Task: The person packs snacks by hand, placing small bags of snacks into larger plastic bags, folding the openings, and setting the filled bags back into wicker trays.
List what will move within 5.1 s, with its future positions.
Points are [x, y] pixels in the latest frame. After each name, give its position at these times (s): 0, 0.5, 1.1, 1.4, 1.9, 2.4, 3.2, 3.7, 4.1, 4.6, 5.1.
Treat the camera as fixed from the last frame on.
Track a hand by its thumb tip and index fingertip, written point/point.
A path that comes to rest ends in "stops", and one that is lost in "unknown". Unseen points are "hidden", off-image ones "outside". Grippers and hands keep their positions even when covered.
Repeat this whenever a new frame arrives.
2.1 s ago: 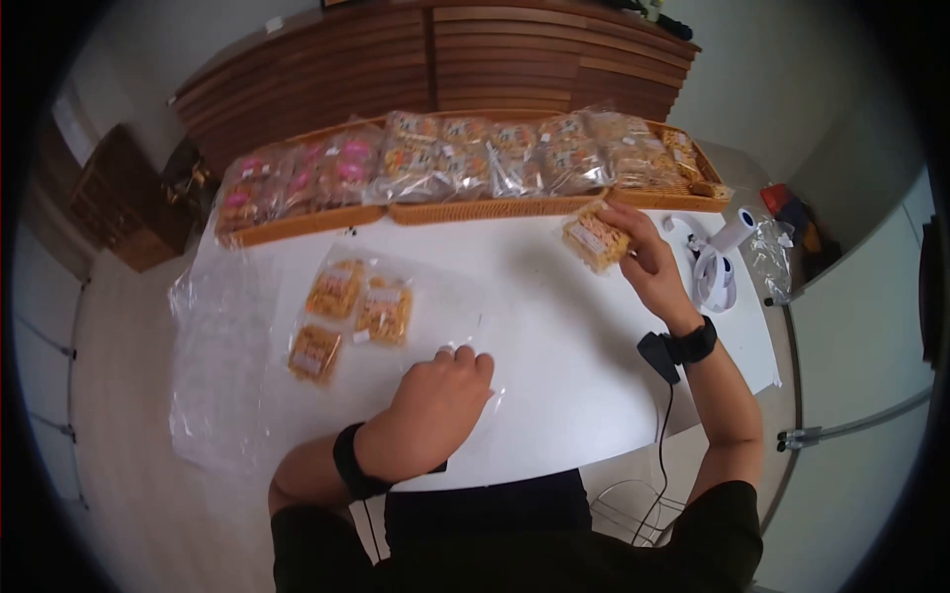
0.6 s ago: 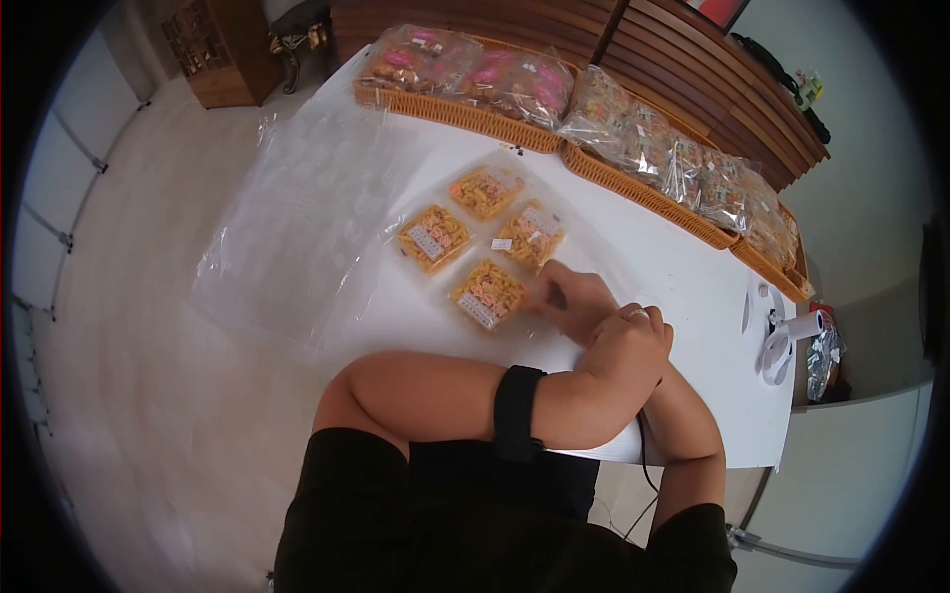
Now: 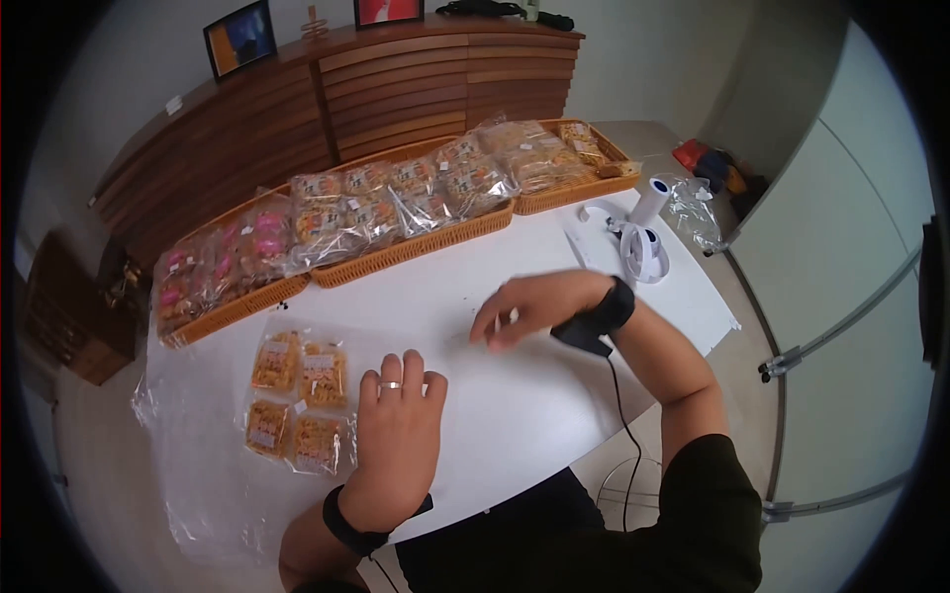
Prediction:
large clear plastic bag of snacks: [327, 403] [337, 375] [331, 387] [313, 409] [304, 422] [307, 411] [297, 412] [325, 391] [338, 370] [311, 383] [298, 416]
small yellow snack packet: hidden hidden [550, 152] [497, 279] [464, 394] [336, 390] [305, 369] stops
small yellow snack packet: hidden hidden hidden hidden hidden hidden hidden [586, 152] [581, 154] [582, 111] [455, 410]
left hand: [422, 407]/[423, 386] [421, 393]/[424, 372] [427, 430]/[423, 422] [404, 414]/[397, 402] [409, 421]/[395, 401] [396, 414]/[393, 398] [397, 421]/[391, 402] [401, 420]/[399, 382] [424, 414]/[409, 375] [402, 405]/[393, 371] [390, 413]/[381, 400]
right hand: [497, 344]/[482, 336] [614, 156]/[620, 156] [557, 157]/[565, 154] [518, 274]/[511, 261] [445, 425]/[423, 396] [377, 418]/[349, 363] [411, 412]/[385, 376] [591, 148]/[593, 150] [581, 146]/[598, 146] [566, 114]/[587, 107] [467, 442]/[428, 379]

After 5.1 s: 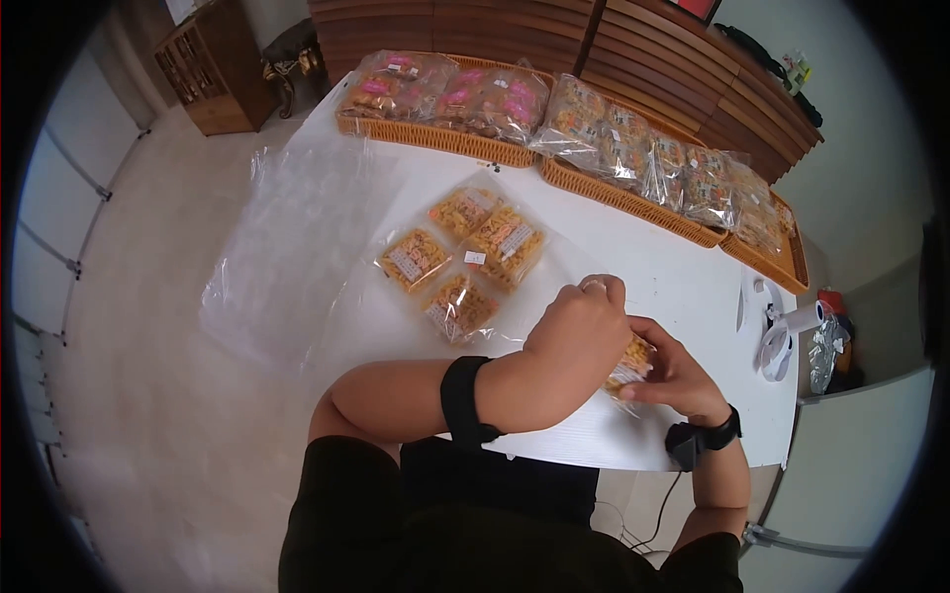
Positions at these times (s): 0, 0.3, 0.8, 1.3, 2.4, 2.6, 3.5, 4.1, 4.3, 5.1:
large clear plastic bag of snacks: [484, 273] [476, 272] [474, 277] [480, 282] [477, 284] [471, 279] [471, 267] [455, 280] [449, 280] [458, 273]
small yellow snack packet: [629, 365] [537, 320] [561, 326] [535, 315] [506, 322] [487, 315] [495, 288] [440, 279] [434, 277] [407, 266]
left hand: [580, 330]/[582, 313] [571, 340]/[580, 315] [589, 330]/[595, 307] [589, 343]/[593, 324] [554, 354]/[570, 330] [544, 357]/[556, 335] [540, 354]/[578, 312] [535, 376]/[585, 341] [540, 379]/[583, 347] [362, 235]/[367, 230]
right hand: [625, 398]/[619, 324] [552, 352]/[574, 289] [576, 349]/[589, 306] [556, 341]/[550, 290] [530, 365]/[525, 297] [521, 360]/[512, 289] [512, 331]/[518, 275] [467, 296]/[482, 266] [477, 303]/[497, 292] [487, 328]/[441, 306]

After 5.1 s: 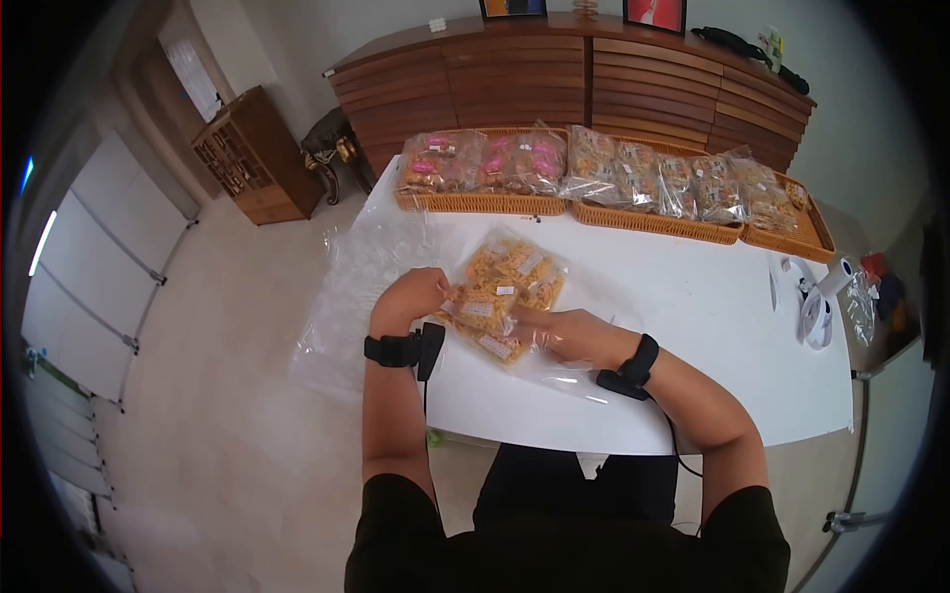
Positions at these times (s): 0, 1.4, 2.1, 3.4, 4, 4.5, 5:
large clear plastic bag of snacks: [520, 305] [568, 306] [570, 300] [580, 306] [579, 306] [583, 308] [589, 310]
small yellow snack packet: [478, 305] [528, 288] [528, 288] [528, 288] [528, 288] hidden hidden
small yellow snack packet: [797, 196] [797, 196] [790, 197] [693, 368] [606, 332] [584, 326] [572, 325]
left hand: [436, 287]/[440, 283] [501, 248]/[513, 248] [509, 238]/[507, 241] [531, 270]/[526, 246] [533, 280]/[524, 250] unknown
right hand: [550, 345]/[510, 330] [788, 206]/[785, 207] [795, 192]/[801, 199] [703, 350]/[696, 351] [623, 339]/[611, 330] [592, 340]/[600, 341] [576, 349]/[588, 375]

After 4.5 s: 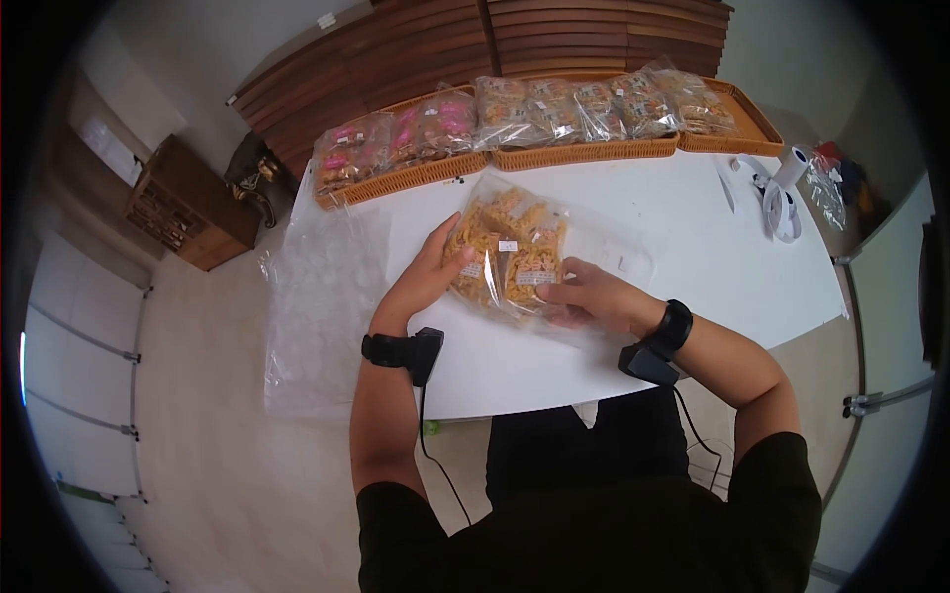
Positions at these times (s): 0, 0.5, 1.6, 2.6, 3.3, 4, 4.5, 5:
large clear plastic bag of snacks: [526, 257] [531, 257] [548, 251] [564, 235] [577, 222] [579, 230] [589, 233] [592, 231]
right hand: [542, 287]/[554, 286] [527, 301]/[550, 325] [667, 308]/[641, 265] [650, 283]/[630, 266] [655, 270]/[661, 264] [651, 248]/[659, 253] [659, 250]/[663, 258] [662, 242]/[660, 249]

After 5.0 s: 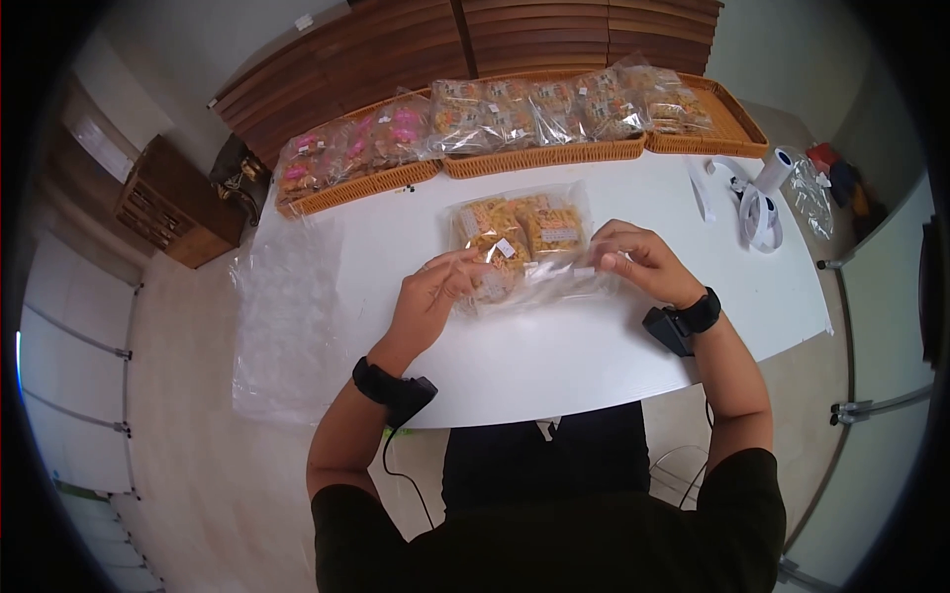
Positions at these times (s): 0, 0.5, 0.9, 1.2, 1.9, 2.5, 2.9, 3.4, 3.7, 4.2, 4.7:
large clear plastic bag of snacks: [522, 248] [520, 251] [520, 249] [515, 249] [517, 249] [512, 241] [510, 242] [669, 90] [734, 102] [721, 126] [717, 111]
left hand: [469, 280]/[470, 289] [440, 256]/[456, 283] [452, 266]/[449, 290] [455, 251]/[466, 215] [508, 263]/[495, 218] [462, 239]/[451, 232] [456, 242]/[443, 213] [475, 249]/[480, 232] [480, 256]/[486, 242] [485, 260]/[490, 248] [486, 264]/[494, 248]
right hand: [600, 259]/[601, 266] [599, 229]/[601, 257] [592, 239]/[596, 267] [595, 244]/[605, 263] [550, 251]/[543, 203] [563, 231]/[567, 207] [572, 227]/[562, 187] [724, 75]/[714, 72] [742, 81]/[757, 91] [724, 108]/[724, 116] [680, 73]/[685, 56]

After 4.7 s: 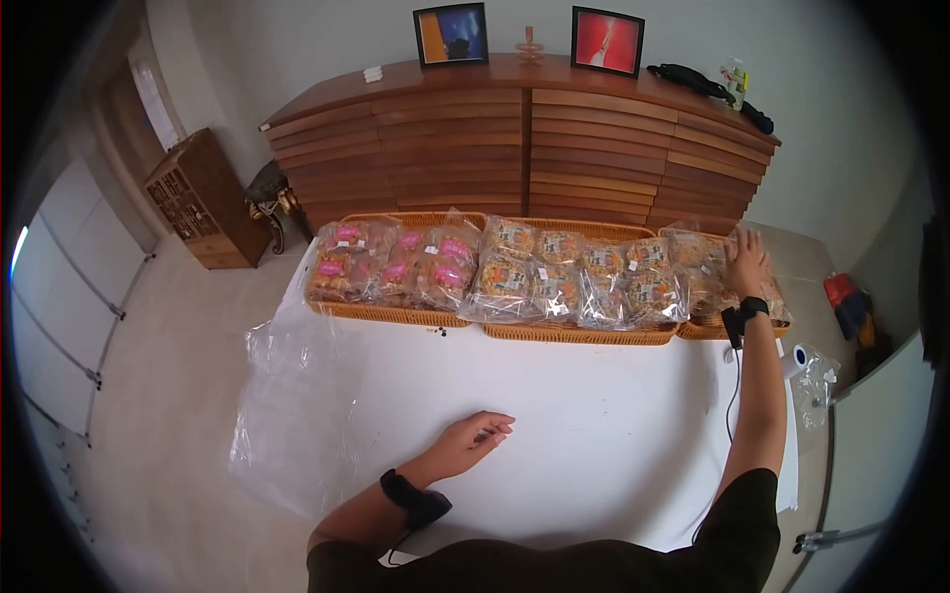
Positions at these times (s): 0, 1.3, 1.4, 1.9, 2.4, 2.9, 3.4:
left hand: [499, 438]/[510, 423] [503, 439]/[513, 427] [502, 437]/[512, 426] [500, 435]/[509, 425] [591, 358]/[594, 351] [690, 269]/[689, 251] [705, 283]/[701, 252]
right hand: [729, 249]/[739, 230] [738, 279]/[738, 257] [726, 283]/[730, 262] [703, 272]/[711, 264] [700, 287]/[711, 277] [720, 303]/[732, 288] [705, 304]/[714, 284]

